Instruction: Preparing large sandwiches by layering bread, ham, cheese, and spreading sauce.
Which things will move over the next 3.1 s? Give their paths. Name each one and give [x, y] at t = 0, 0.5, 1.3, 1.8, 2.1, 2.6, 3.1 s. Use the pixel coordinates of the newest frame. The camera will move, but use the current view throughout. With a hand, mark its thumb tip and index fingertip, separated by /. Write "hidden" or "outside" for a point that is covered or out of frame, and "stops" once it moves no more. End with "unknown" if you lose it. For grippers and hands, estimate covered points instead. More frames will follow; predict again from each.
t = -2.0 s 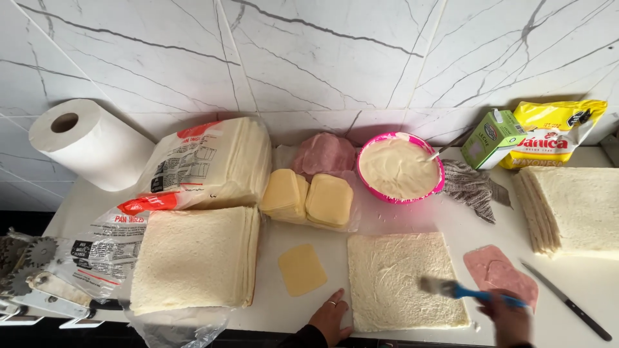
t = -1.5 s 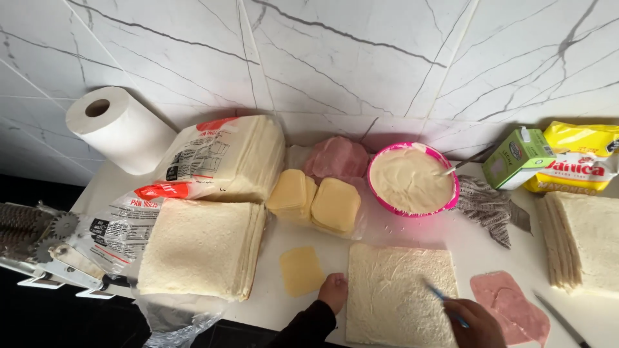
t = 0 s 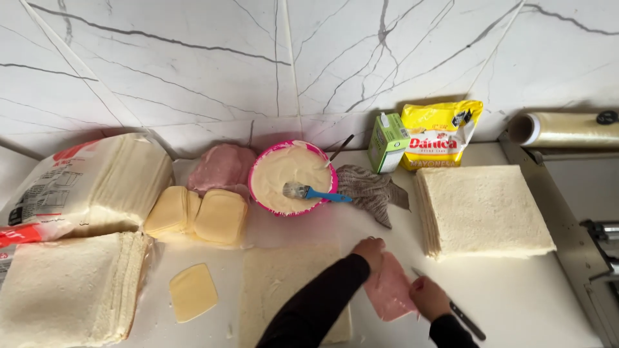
square ham slice: [388, 288] [391, 286] [294, 259] [271, 255] stops
small piece of ham: [409, 293] [442, 307] [413, 279] [413, 279] [413, 279] [425, 278] [431, 281]
left hand: [379, 253]/[380, 245] [386, 254]/[383, 247] [258, 257]/[260, 252] [227, 268]/[233, 264] [231, 274]/[237, 268] [265, 284]/[275, 273] [313, 290]/[323, 278]
right hand: [409, 287]/[413, 289] [439, 298]/[441, 292] [307, 263]/[304, 260] [274, 272]/[265, 268] [280, 276]/[268, 265] [439, 270]/[448, 265] [432, 272]/[443, 269]

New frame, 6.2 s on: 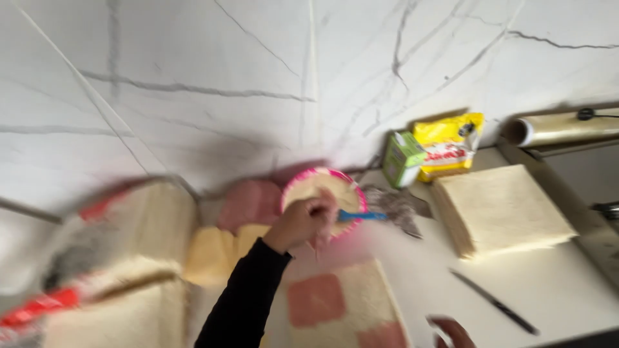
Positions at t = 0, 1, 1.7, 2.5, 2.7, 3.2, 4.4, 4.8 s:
square ham slice: hidden hidden [447, 328] outside outside outside stops
square ham slice: hidden hidden hidden hidden hidden hidden [450, 314] [396, 283]
small bunch of ham slices: [323, 220] [452, 317] [446, 311] [446, 311] [446, 311] [441, 315] [439, 308] [439, 308]
left hand: [327, 215]/[330, 209] [434, 291]/[432, 286] [429, 315]/[426, 311] outside/[295, 341] outside/[301, 340] [399, 308]/[401, 305] [463, 322]/[451, 309] [384, 295]/[385, 291]

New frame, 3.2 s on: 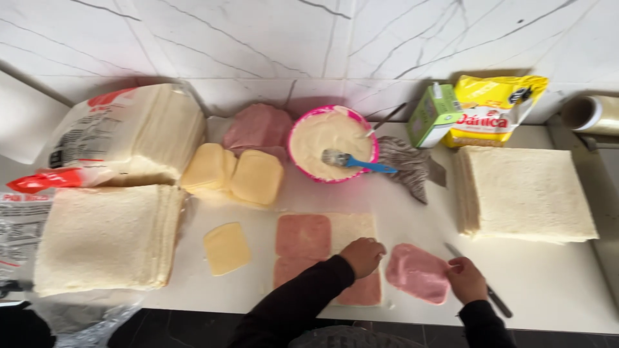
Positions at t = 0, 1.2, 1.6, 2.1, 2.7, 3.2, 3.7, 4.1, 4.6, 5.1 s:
blue-handled pastry brush: [356, 162] [356, 162] [356, 162] [356, 162] [353, 143] [331, 252] [335, 255] [349, 249] [308, 240] [355, 181]
square ham slice: hidden [426, 274] [382, 234] [362, 235] [350, 233] stops
left hand: [378, 257]/[381, 255] [436, 285]/[429, 271] [367, 243]/[370, 240] [342, 255]/[349, 249] [253, 286]/[254, 269] [235, 304]/[228, 292] [220, 306]/[219, 294] [220, 304]/[219, 293] [229, 299]/[224, 291] [231, 296]/[226, 290]
right hand: [445, 271]/[450, 267] [431, 281]/[426, 262] [403, 236]/[399, 236] [385, 247]/[371, 247] [364, 141]/[364, 139] [344, 246]/[341, 242] [344, 256]/[343, 253] [351, 252]/[353, 246] [317, 241]/[314, 237] [364, 186]/[364, 184]

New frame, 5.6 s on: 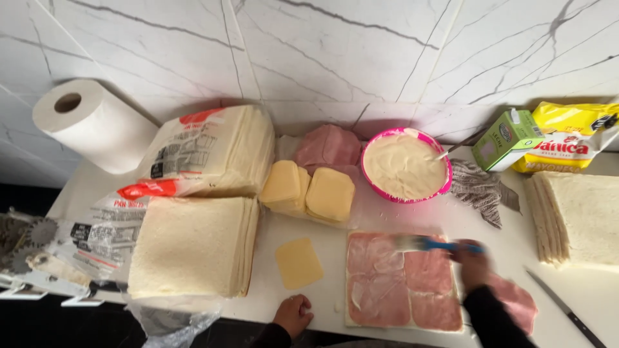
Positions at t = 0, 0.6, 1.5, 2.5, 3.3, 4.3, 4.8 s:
blue-handled pastry brush: [436, 245] [448, 231] [452, 321] [438, 210] [438, 185] stops
large square white bread slice: [188, 247] [188, 247] [188, 247] [194, 242] [239, 218] [399, 273] [400, 270]
left hand: [310, 316]/[306, 308] [311, 317]/[307, 309] [309, 321]/[306, 311] [140, 249]/[121, 242] [232, 212]/[222, 203] [356, 260]/[350, 245] [356, 268]/[348, 244]
right hand: [460, 247]/[456, 247] [457, 243]/[455, 239] outside/[461, 343] [446, 217]/[441, 215] [390, 262]/[392, 255] [448, 286]/[451, 270] [455, 285]/[457, 268]

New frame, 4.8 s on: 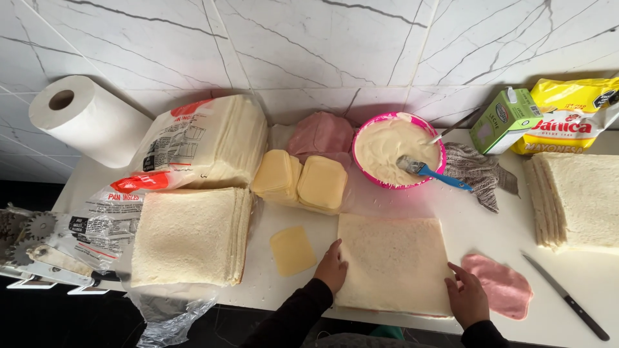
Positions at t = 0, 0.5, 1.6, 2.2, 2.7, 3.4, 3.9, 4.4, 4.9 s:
blue-handled pastry brush: [429, 173] [429, 173] [382, 256] [366, 254] [389, 238] [399, 176] [407, 225] [413, 236] [417, 200]
left hand: [346, 264]/[338, 240] [359, 290]/[358, 264] [270, 281]/[267, 278] [269, 283]/[266, 279] [269, 283]/[267, 279] [267, 286]/[266, 282] stops
right hand: [446, 280]/[450, 263] [411, 270]/[413, 250] [387, 259]/[384, 258] [372, 267]/[369, 261] [395, 234]/[392, 234] [408, 175]/[407, 175] [408, 218]/[409, 219] [412, 243]/[413, 240] [429, 211]/[427, 210]

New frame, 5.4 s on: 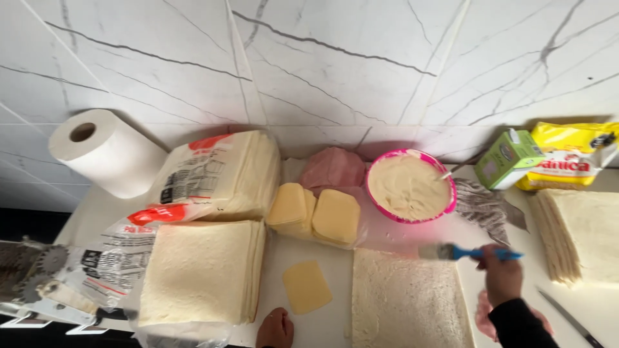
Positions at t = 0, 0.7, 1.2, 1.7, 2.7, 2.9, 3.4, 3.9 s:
blue-handled pastry brush: [466, 252] [484, 274] [457, 226] [474, 271] outside [415, 320] [414, 314] [469, 242]
right hand: [494, 244]/[490, 247] [488, 286]/[489, 280] [463, 237]/[466, 234] [490, 276]/[488, 273] outside [424, 319]/[420, 318] [417, 319]/[413, 311] [493, 244]/[489, 244]

